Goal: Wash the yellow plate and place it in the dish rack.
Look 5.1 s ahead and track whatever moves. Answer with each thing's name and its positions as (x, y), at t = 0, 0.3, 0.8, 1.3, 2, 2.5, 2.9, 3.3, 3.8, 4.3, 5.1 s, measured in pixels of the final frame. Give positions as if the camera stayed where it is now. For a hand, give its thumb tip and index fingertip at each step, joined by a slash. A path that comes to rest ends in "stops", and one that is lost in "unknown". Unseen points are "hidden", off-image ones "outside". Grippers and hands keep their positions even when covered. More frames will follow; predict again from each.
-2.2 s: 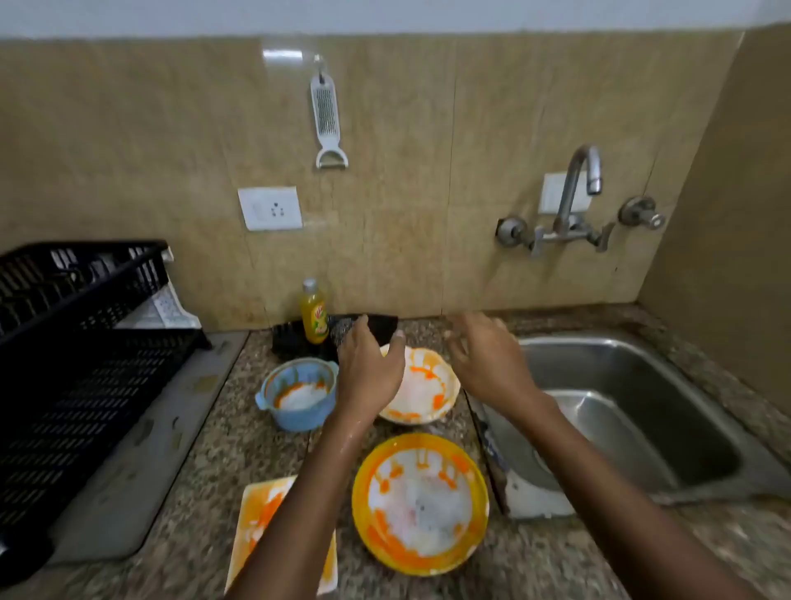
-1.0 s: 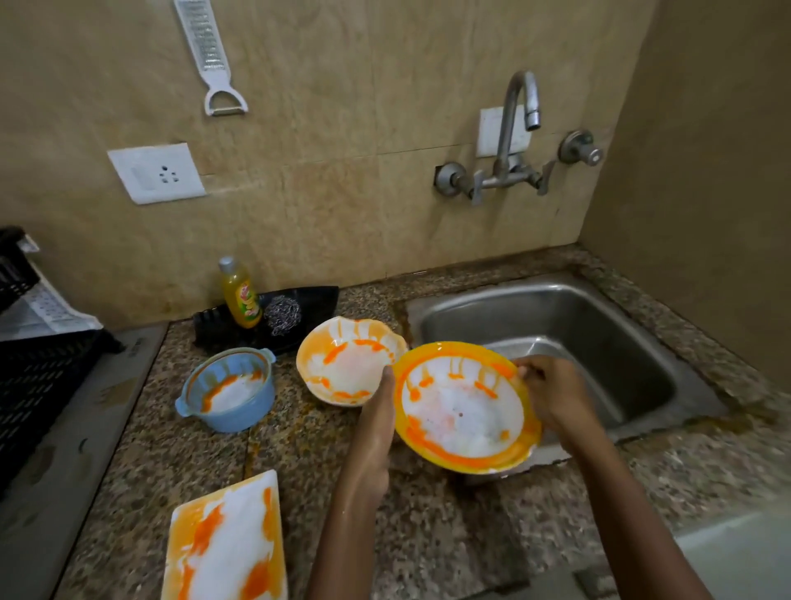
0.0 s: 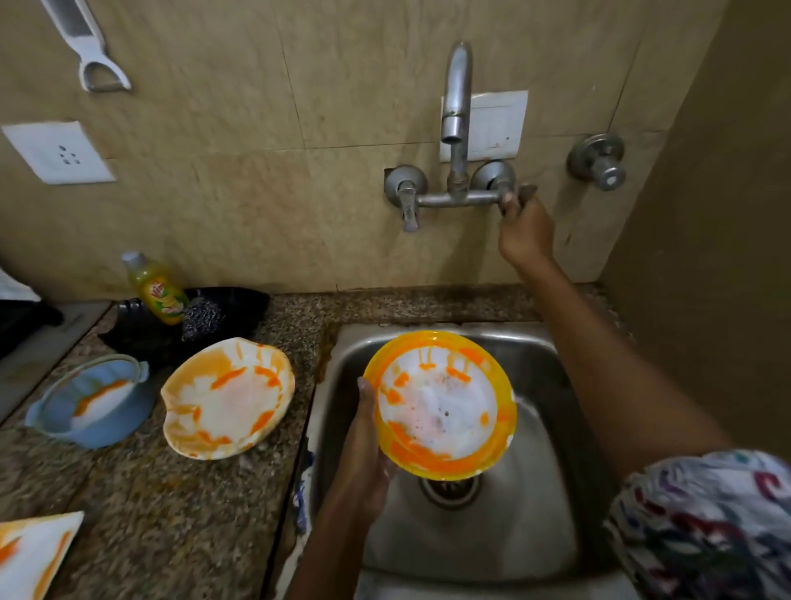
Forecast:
yellow-rimmed white plate: (440, 405) (453, 390) (470, 358) (449, 340) (422, 323) (408, 340) (429, 324) (433, 324) (428, 325) (438, 315) (439, 333)
left hand: (368, 381)/(408, 380) (384, 371)/(428, 374) (406, 346)/(446, 356) (396, 328)/(435, 341) (382, 315)/(399, 318) (383, 304)/(396, 310) (410, 306)/(404, 305) (401, 302)/(407, 307) (392, 297)/(403, 310) (420, 306)/(413, 311) (401, 310)/(407, 322)
right hand: (510, 191)/(508, 206) (517, 195)/(504, 205) (435, 340)/(456, 310) (408, 367)/(412, 340) (418, 410)/(415, 357) (405, 420)/(394, 371) (408, 385)/(396, 353) (421, 399)/(408, 357) (463, 405)/(432, 350) (437, 373)/(424, 351) (423, 393)/(407, 364)

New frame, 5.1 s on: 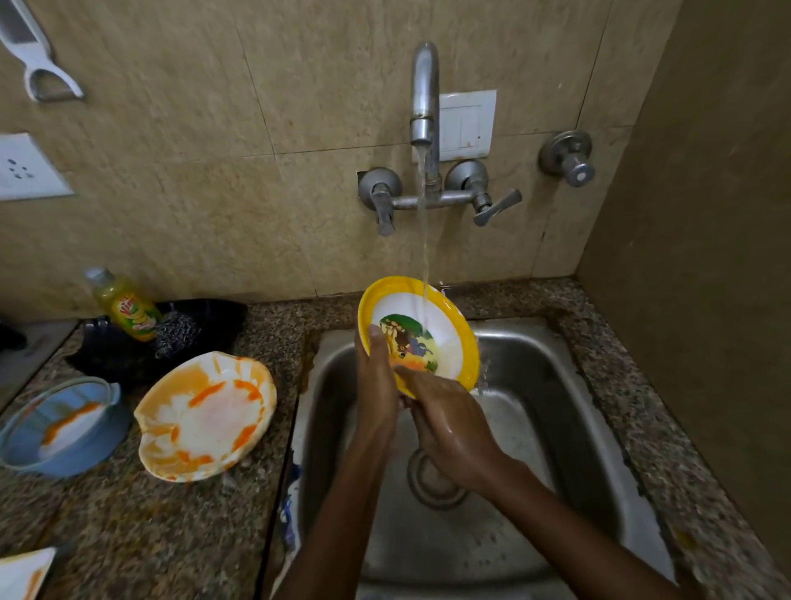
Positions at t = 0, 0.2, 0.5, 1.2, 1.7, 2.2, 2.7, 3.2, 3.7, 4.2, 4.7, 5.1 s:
yellow-rimmed white plate: (418, 339) (418, 354) (420, 363) (454, 343) (425, 334) (391, 344) (394, 338) (392, 334) (389, 343) (412, 367) (409, 355) (396, 356)
left hand: (380, 316)/(387, 326) (360, 343)/(403, 343) (361, 357)/(407, 358) (395, 345)/(441, 344) (373, 326)/(400, 329) (348, 347)/(350, 337) (353, 350)/(361, 344) (356, 345)/(371, 344) (348, 355)/(344, 342) (359, 345)/(385, 350) (370, 363)/(372, 357) (362, 362)/(367, 355)
right hand: (406, 399)/(388, 370) (426, 381)/(429, 352) (408, 409)/(405, 381) (423, 389)/(430, 373) (434, 388)/(437, 345) (420, 436)/(418, 374) (398, 393)/(383, 357) (396, 381)/(381, 349) (438, 378)/(450, 344) (475, 350)/(466, 350) (463, 364)/(457, 361) (447, 381)/(458, 344)

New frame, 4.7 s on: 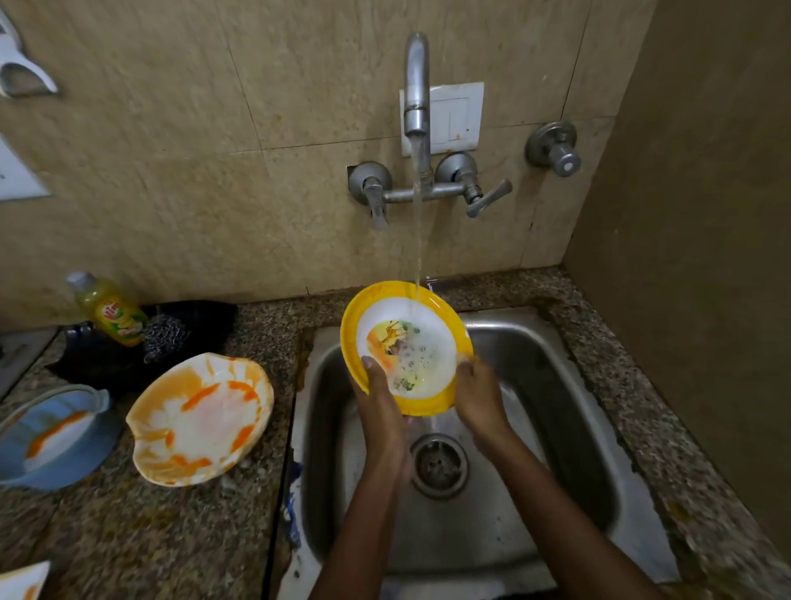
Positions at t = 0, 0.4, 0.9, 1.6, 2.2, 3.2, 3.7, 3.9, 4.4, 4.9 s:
yellow-rimmed white plate: (407, 348) (394, 349) (399, 352) (401, 349) (398, 354) (418, 361) (431, 368) (428, 375) (440, 373) (417, 359)
left hand: (369, 356)/(370, 351) (361, 356)/(364, 350) (360, 358)/(378, 356) (385, 357)/(379, 351) (360, 354)/(374, 353) (367, 358)/(411, 363) (363, 357)/(413, 360) (364, 360)/(410, 369) (382, 388)/(408, 385) (343, 363)/(403, 356)
right hand: (460, 354)/(453, 352) (448, 370)/(455, 334) (441, 451)/(401, 398) (425, 418)/(406, 403) (465, 414)/(459, 373) (418, 391)/(407, 371) (427, 354)/(429, 349) (420, 379)/(425, 391) (381, 347)/(376, 331) (419, 386)/(437, 374)

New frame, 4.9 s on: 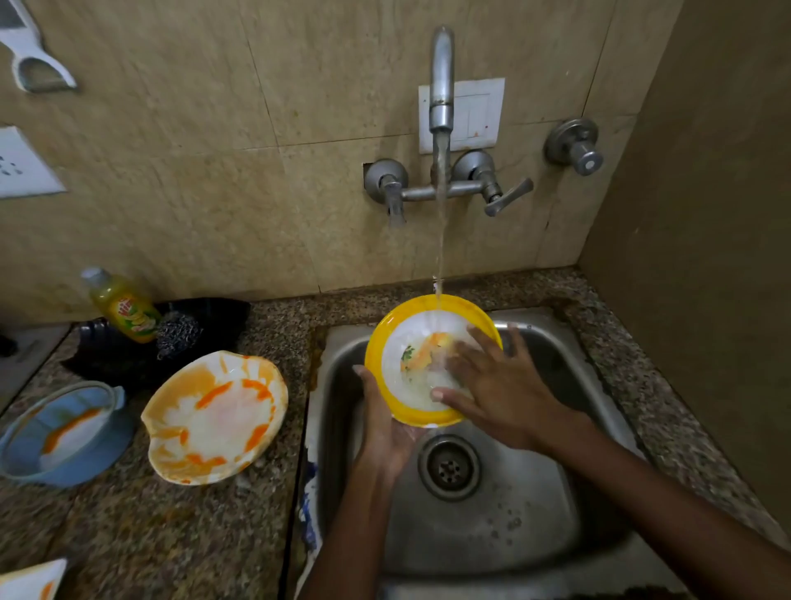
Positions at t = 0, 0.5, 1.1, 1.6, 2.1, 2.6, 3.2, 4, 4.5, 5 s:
yellow-rimmed white plate: (434, 360) (423, 395) (433, 352) (432, 378) (432, 405) (436, 367) (428, 355) (431, 336) (432, 359) (431, 334)
left hand: (359, 363)/(420, 356) (377, 355)/(397, 343) (377, 305)/(412, 318) unknown
right hand: (438, 388)/(453, 375) (446, 381)/(450, 388) (438, 295)/(431, 309) (426, 313)/(434, 294) (414, 317)/(409, 285) (414, 300)/(406, 296) (406, 302)/(412, 284) (429, 273)/(428, 289) (397, 308)/(394, 281) (424, 276)/(424, 275)

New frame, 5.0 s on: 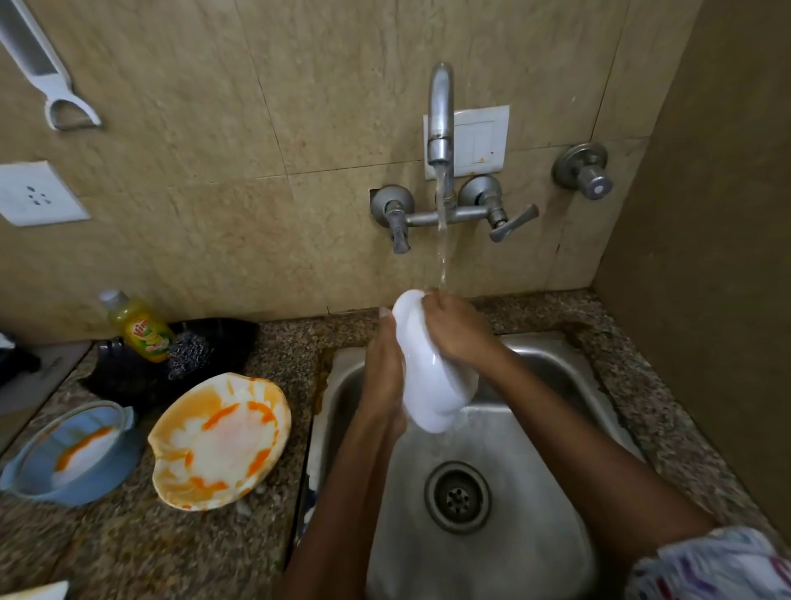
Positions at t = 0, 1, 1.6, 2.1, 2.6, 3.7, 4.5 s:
yellow-rimmed white plate: (434, 362) (431, 368) (431, 343) (442, 347) (448, 351) (448, 354) (462, 373)
left hand: (392, 311)/(419, 315) (396, 317)/(411, 326) (366, 309)/(376, 315) (451, 275)/(446, 272) (413, 265)/(415, 302) (404, 340)/(429, 337) (418, 361)/(443, 360)
right hand: (428, 302)/(429, 301) (406, 306)/(414, 285) (475, 301)/(462, 307) (467, 296)/(448, 297) (424, 258)/(445, 286) (436, 361)/(453, 331) (412, 376)/(434, 346)

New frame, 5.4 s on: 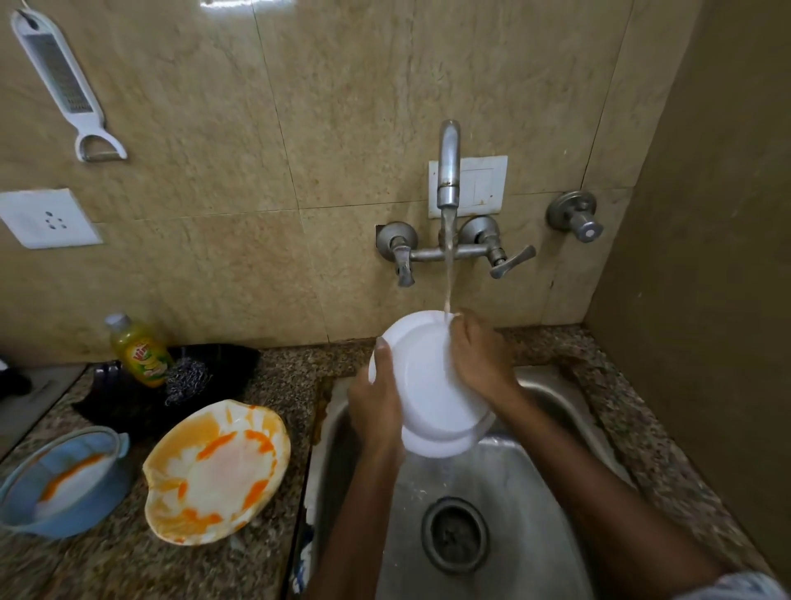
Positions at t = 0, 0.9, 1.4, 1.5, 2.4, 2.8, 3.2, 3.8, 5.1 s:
yellow-rimmed white plate: (433, 384) (466, 402) (427, 461) (430, 462) (454, 433) (387, 449) (40, 535) outside outside
left hand: (378, 340)/(387, 356) (449, 330)/(448, 362) (383, 393)/(394, 400) (385, 394)/(396, 404) (403, 403)/(372, 402) (353, 462)/(342, 459) outside outside outside
right hand: (458, 318)/(453, 323) (485, 326)/(478, 337) (502, 261)/(514, 240) (502, 261)/(515, 231) (469, 432)/(465, 392) (404, 419)/(404, 402) (89, 528)/(106, 464) outside outside

